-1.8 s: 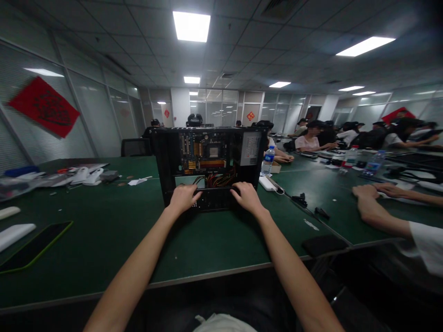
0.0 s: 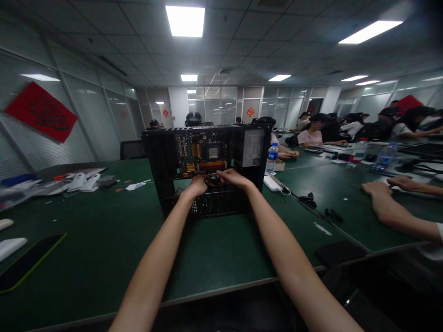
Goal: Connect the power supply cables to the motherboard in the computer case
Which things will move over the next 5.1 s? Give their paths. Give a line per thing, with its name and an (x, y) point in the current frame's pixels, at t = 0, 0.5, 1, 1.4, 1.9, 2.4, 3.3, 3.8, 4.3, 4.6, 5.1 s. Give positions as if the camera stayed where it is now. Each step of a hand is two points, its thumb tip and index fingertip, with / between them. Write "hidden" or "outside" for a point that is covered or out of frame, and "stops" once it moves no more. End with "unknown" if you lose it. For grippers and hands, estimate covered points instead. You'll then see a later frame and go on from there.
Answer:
multicolored power cable bundle: (215, 181) (221, 183) (220, 183) (219, 182) (219, 182) (220, 170) (234, 185) (232, 182) (239, 179) (226, 188) (237, 188)
left hand: (202, 186)/(210, 179) (207, 186)/(215, 180) (216, 187)/(219, 186) (215, 179)/(215, 185) (215, 178)/(211, 186) (210, 170)/(214, 180) (213, 175)/(210, 183) stops
right hand: (216, 171)/(222, 182) (223, 163)/(231, 173) (218, 172)/(224, 183) (215, 177)/(214, 187) (215, 176)/(217, 185) (234, 158)/(221, 157) (243, 183)/(234, 190) (239, 187)/(233, 189) (236, 192)/(234, 196) (222, 202)/(223, 209) (233, 197)/(228, 205)

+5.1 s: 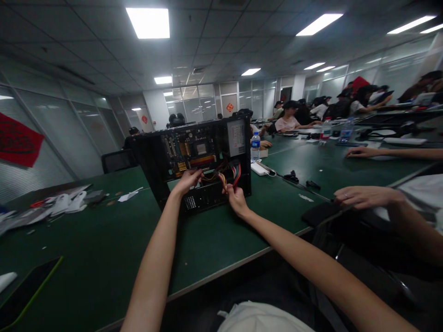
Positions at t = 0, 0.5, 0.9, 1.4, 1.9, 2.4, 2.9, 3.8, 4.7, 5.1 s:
multicolored power cable bundle: (229, 178) (219, 188) (221, 188) (223, 188) (239, 178) (222, 191) (234, 183) (222, 166) (206, 163) (206, 157)
left hand: (204, 170)/(203, 177) (204, 169)/(203, 177) (202, 170)/(203, 177) (212, 180)/(215, 176) (207, 175)/(205, 177) (203, 179)/(203, 181) (203, 179)/(204, 180) (201, 174)/(201, 172) (204, 168)/(206, 168) (189, 155)/(183, 143)
right hand: (227, 186)/(223, 195) (220, 191)/(229, 200) (227, 186)/(231, 197) (225, 188)/(229, 197) (241, 177)/(240, 191) (224, 188)/(230, 197) (235, 180)/(233, 191) (220, 175)/(223, 186) (206, 167)/(207, 174) (197, 138)/(202, 148)

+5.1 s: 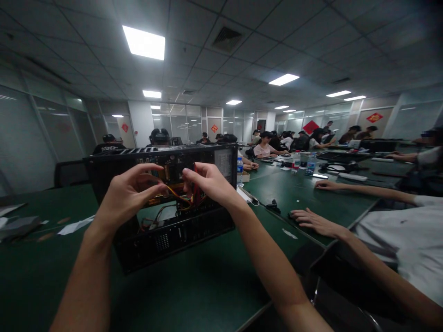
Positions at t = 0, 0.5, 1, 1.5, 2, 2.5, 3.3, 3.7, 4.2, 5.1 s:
multicolored power cable bundle: (190, 193) (207, 197) (201, 199) (198, 202) (194, 206) (194, 206) (187, 202) (187, 206) stops
left hand: (168, 190)/(163, 171) (196, 210)/(195, 176) (193, 204)/(188, 170) (191, 205)/(186, 172) (193, 209)/(190, 181) (185, 199)/(183, 171) (179, 191)/(178, 187) (182, 201)/(182, 199) stops
right hand: (181, 171)/(186, 181) (200, 187)/(205, 191) (188, 192)/(201, 197) (185, 193)/(197, 197) (184, 198)/(193, 203) (182, 198)/(181, 197) (185, 183)/(186, 189) (189, 197)/(192, 202) (188, 198)/(192, 202) (183, 196)/(185, 198)

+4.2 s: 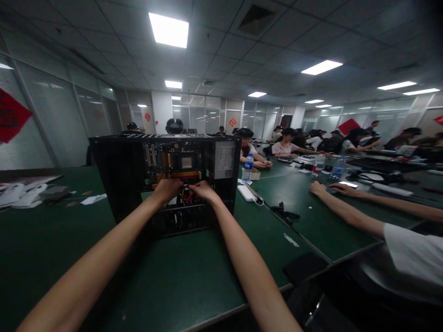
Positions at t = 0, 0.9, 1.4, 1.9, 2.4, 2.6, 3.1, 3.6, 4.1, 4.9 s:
right hand: (189, 187)/(192, 192) (185, 185)/(186, 187) (186, 185)/(187, 184) stops

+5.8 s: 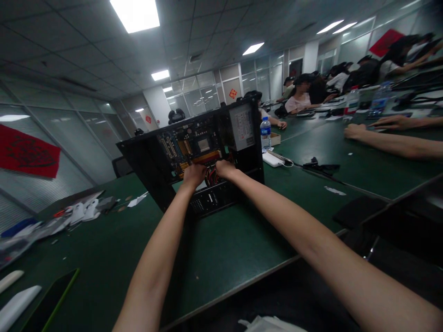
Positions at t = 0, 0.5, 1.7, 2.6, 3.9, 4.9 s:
black computer case: (197, 160) (197, 160) (199, 170) (203, 174) stops
left hand: (206, 170)/(206, 172) (206, 169)/(206, 170) (212, 190)/(207, 193) (213, 192)/(206, 194) (218, 193)/(206, 194) (220, 198)/(207, 200)
right hand: (216, 170)/(216, 169) (217, 168)/(217, 167) (218, 187)/(229, 181) (218, 188)/(233, 182) (220, 189)/(233, 183) (222, 190)/(224, 178)

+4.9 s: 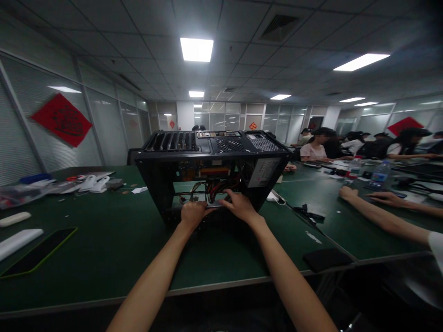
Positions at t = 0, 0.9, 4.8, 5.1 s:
black computer case: (212, 181) (212, 181) (138, 181) (140, 184)
left hand: (214, 208)/(203, 207) (214, 207)/(204, 206) (141, 189)/(140, 193) (136, 183)/(139, 196)
right hand: (219, 202)/(223, 193) (213, 189)/(214, 190) (146, 239)/(169, 209) (147, 237)/(170, 208)

